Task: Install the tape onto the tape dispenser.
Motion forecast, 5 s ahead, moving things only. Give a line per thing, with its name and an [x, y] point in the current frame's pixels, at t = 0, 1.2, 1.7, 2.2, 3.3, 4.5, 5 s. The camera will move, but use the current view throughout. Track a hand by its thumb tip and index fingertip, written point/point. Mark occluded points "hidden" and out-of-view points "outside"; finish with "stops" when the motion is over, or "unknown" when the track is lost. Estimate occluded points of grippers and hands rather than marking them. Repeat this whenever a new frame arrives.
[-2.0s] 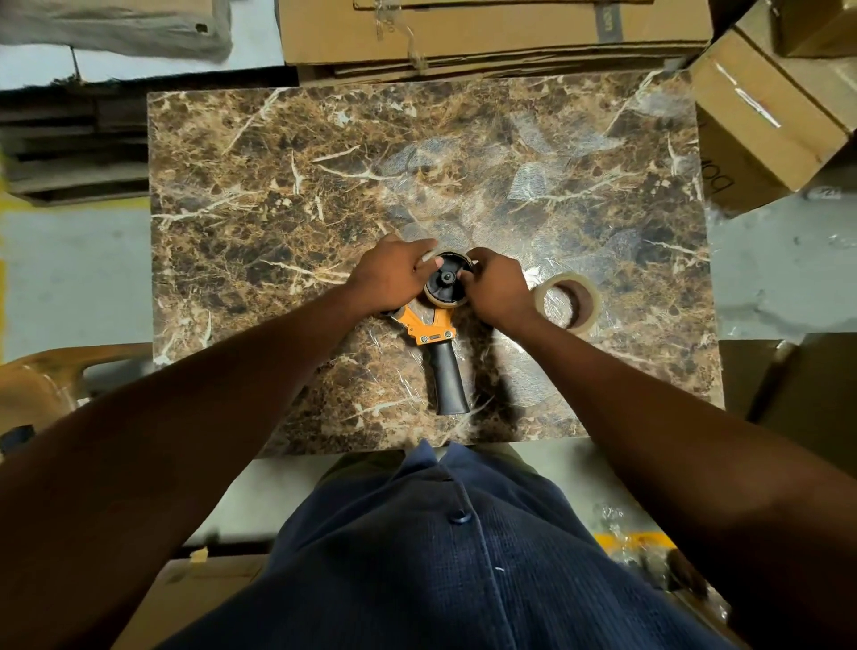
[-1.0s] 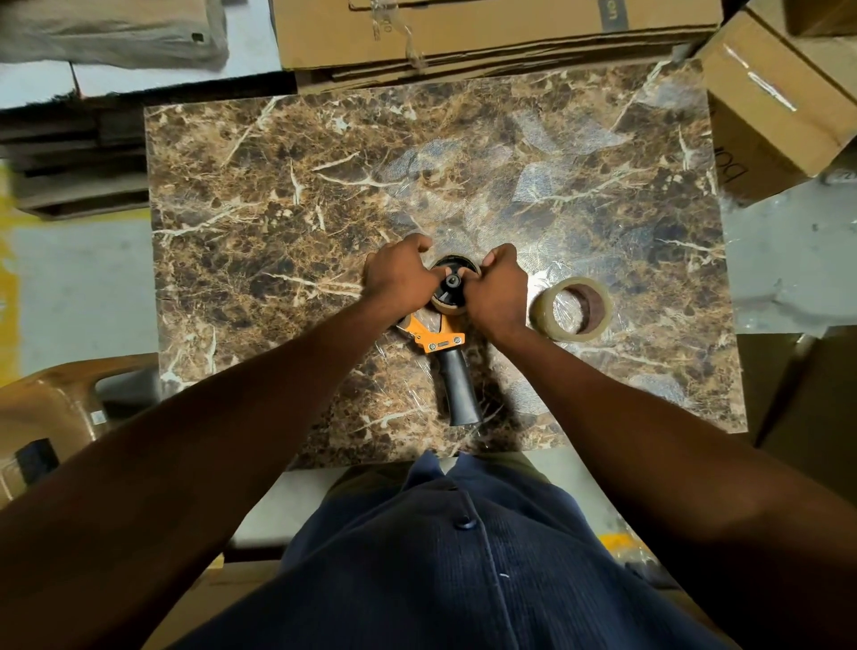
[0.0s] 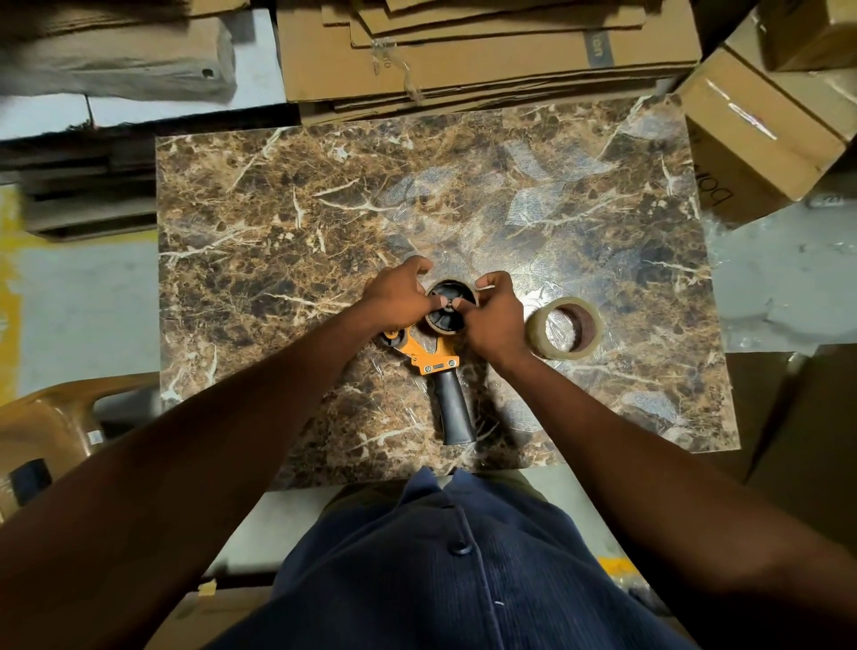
empty cardboard tape core: [450, 307] [451, 305] [497, 264] [516, 274] [506, 265] stops
roll of clear packing tape: [565, 328] [565, 328] [565, 328] [565, 328] [553, 316] [446, 302] [447, 298]
left hand: [444, 300]/[430, 267] [448, 284]/[447, 237] [491, 247]/[493, 171] [522, 254]/[515, 212] [539, 302]/[558, 257] [440, 327]/[443, 257] [441, 326]/[442, 258]
right hand: [459, 302]/[478, 289] [468, 290]/[483, 249] [508, 242]/[548, 181] [525, 253]/[571, 217] [575, 305]/[563, 268] [448, 330]/[456, 256] [452, 327]/[453, 251]

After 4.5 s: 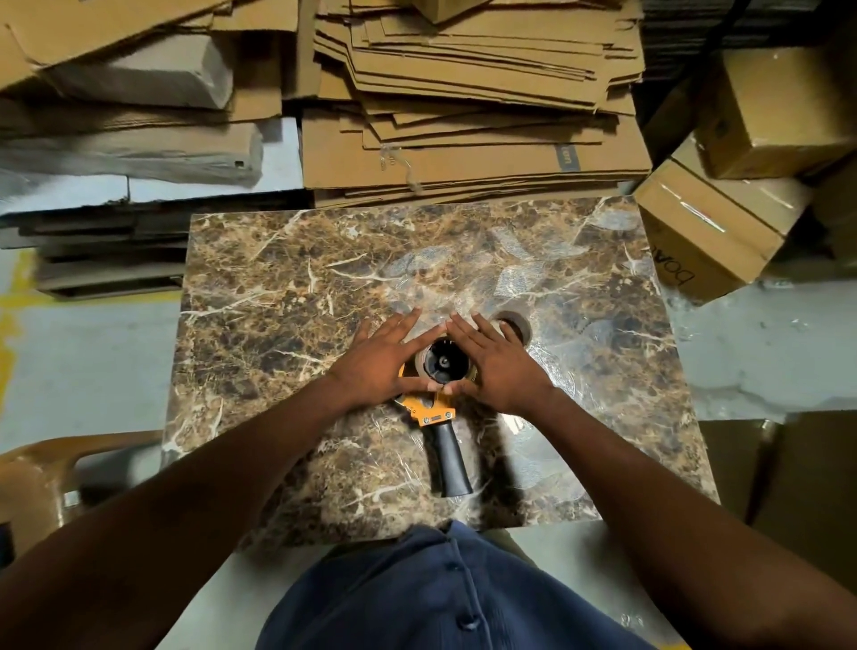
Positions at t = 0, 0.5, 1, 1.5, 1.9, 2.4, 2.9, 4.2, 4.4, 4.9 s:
left hand: [438, 381]/[440, 320] [437, 381]/[439, 321] [439, 388]/[435, 325] [440, 399]/[429, 322] [440, 380]/[431, 321] [440, 373]/[430, 318] [444, 379]/[433, 319] [435, 382]/[431, 331] [433, 379]/[433, 330] [422, 366]/[430, 312]
right hand: [444, 385]/[451, 320] [447, 382]/[449, 316] [447, 400]/[446, 324] [439, 396]/[455, 328] [441, 392]/[452, 325] [443, 385]/[449, 317] [442, 390]/[452, 322] [444, 389]/[459, 327] [440, 391]/[461, 328] [430, 388]/[480, 342]

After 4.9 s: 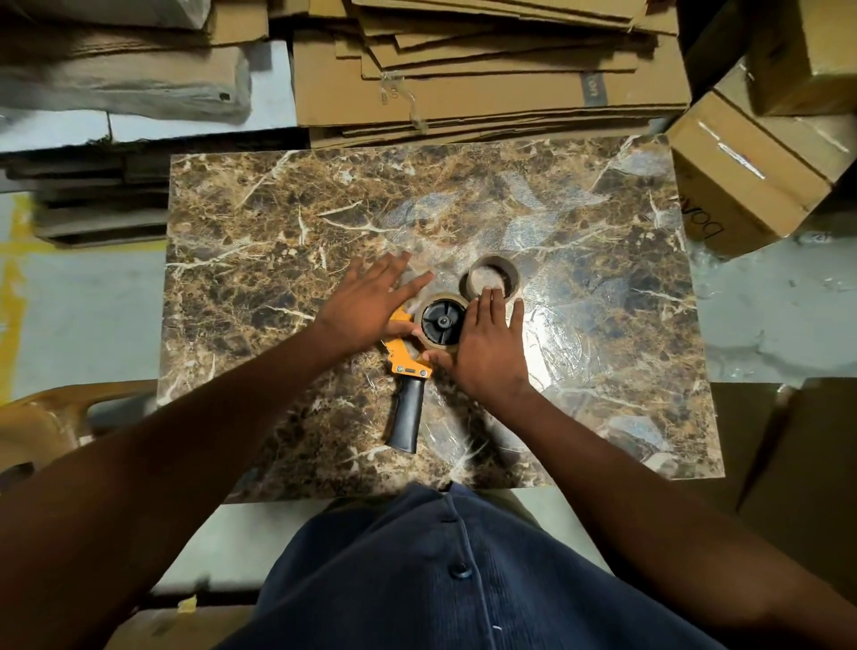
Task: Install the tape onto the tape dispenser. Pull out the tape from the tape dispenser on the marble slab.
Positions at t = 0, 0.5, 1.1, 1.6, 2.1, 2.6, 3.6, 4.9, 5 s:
orange and black tape dispenser: [412, 362] [406, 356] [404, 358] [415, 365] [418, 363] [417, 364] [416, 354] [368, 350] [365, 351]
roll of clear packing tape: [443, 322] [437, 326] [430, 329] [444, 325] [445, 326] [446, 327] [447, 353] [430, 344] [433, 345]
left hand: [419, 326]/[429, 268] [390, 339]/[376, 324] [366, 355]/[373, 321] [424, 352]/[415, 336] [410, 340]/[415, 334] [417, 342]/[411, 351] [417, 370]/[408, 359] [351, 304]/[356, 296] [356, 300]/[360, 293]
right hand: [426, 350]/[482, 302] [431, 326]/[412, 294] [418, 319]/[384, 302] [472, 312]/[455, 297] [471, 308]/[451, 299] [468, 309]/[451, 307] [434, 341]/[423, 312] [353, 347]/[408, 289] [349, 348]/[408, 290]

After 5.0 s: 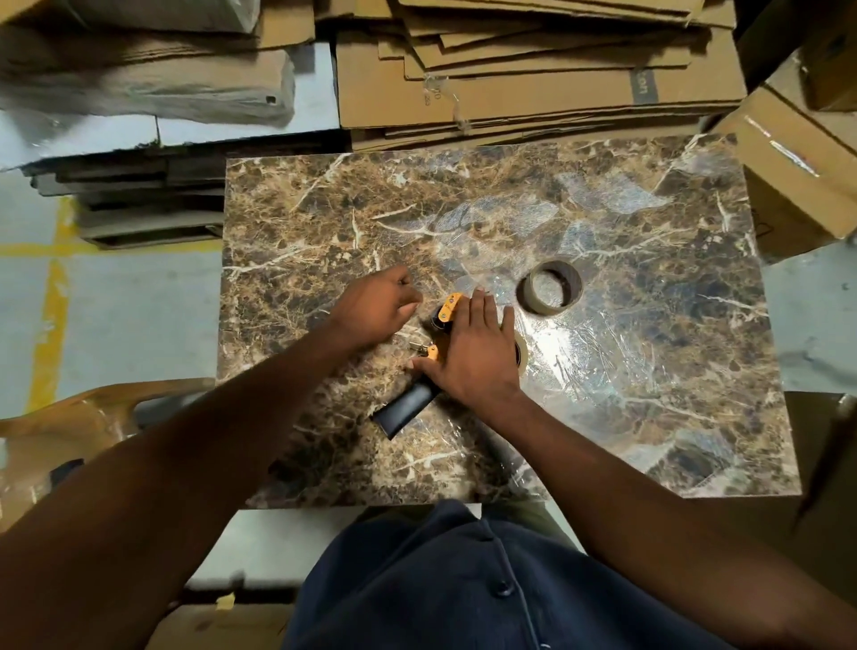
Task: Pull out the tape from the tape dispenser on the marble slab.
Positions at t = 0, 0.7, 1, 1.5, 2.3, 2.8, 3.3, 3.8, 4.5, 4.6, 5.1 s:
orange and black tape dispenser: [434, 359] [433, 363] [430, 361] [445, 369] [469, 365] [460, 327] [475, 310] stops
roll of clear packing tape: [497, 352] [503, 349] [502, 348] [509, 345] [513, 341] [487, 282] [475, 273] [457, 282] stops
left hand: [415, 306]/[418, 298] [423, 305]/[428, 299] [423, 307]/[428, 300] [430, 307]/[436, 305] [435, 312]/[437, 325] [427, 291]/[435, 284] [434, 253]/[444, 248] [410, 261]/[431, 241] [440, 240]/[449, 227] [438, 245]/[446, 231] [416, 257]/[422, 251]
right hand: [412, 355]/[469, 295] [416, 356]/[467, 300] [422, 348]/[465, 301] [436, 350]/[466, 302] [433, 403]/[443, 409] [454, 356]/[473, 367] [481, 336]/[496, 341] stops

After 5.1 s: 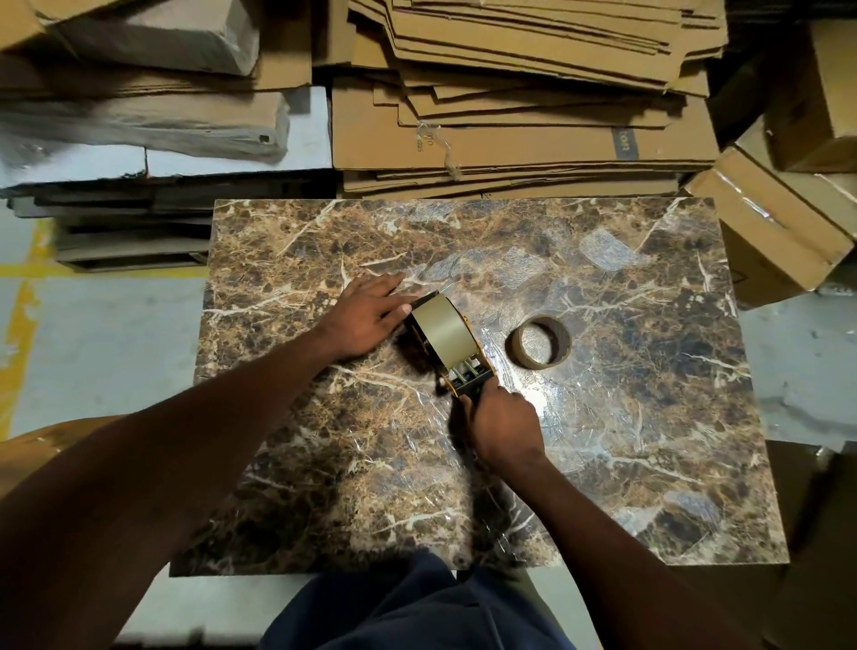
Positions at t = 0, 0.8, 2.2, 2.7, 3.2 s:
orange and black tape dispenser: [459, 365] [457, 351] [510, 436] [503, 424] [495, 419]
roll of clear packing tape: [446, 331] [437, 308] [491, 398] [480, 382] [473, 380]
left hand: [405, 308]/[411, 300] [395, 330]/[407, 312] [430, 339]/[413, 305] [446, 355]/[412, 304] [451, 364]/[411, 306]
right hand: [464, 391]/[484, 393] [473, 388]/[487, 389] [532, 477]/[543, 467] [516, 448]/[531, 443] [508, 444]/[519, 445]

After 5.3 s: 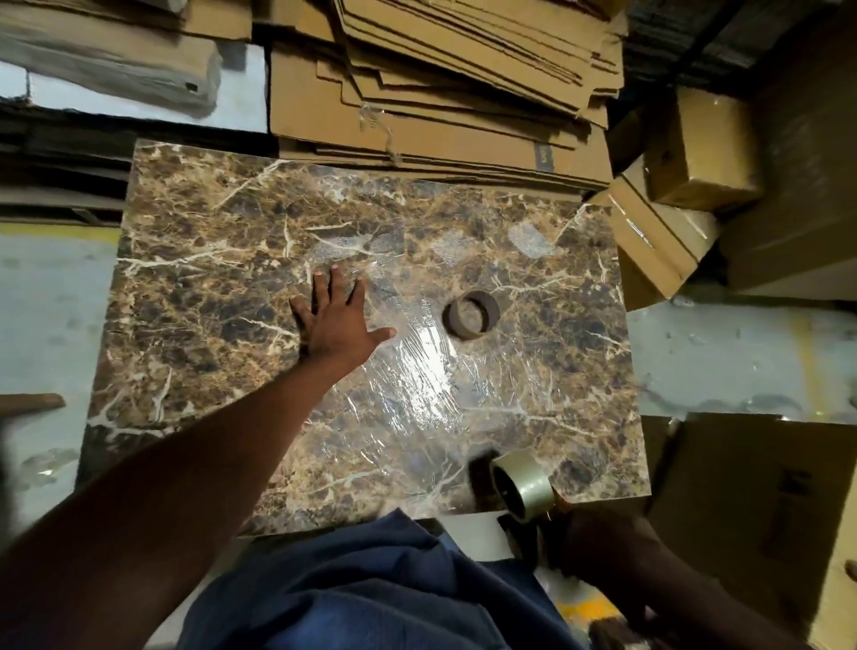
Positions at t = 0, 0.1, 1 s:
orange and black tape dispenser: hidden [528, 517] [431, 300]
roll of clear packing tape: hidden [508, 480] [429, 240]
left hand: [395, 328]/[357, 276] [396, 328]/[358, 276] [377, 238]/[401, 243]

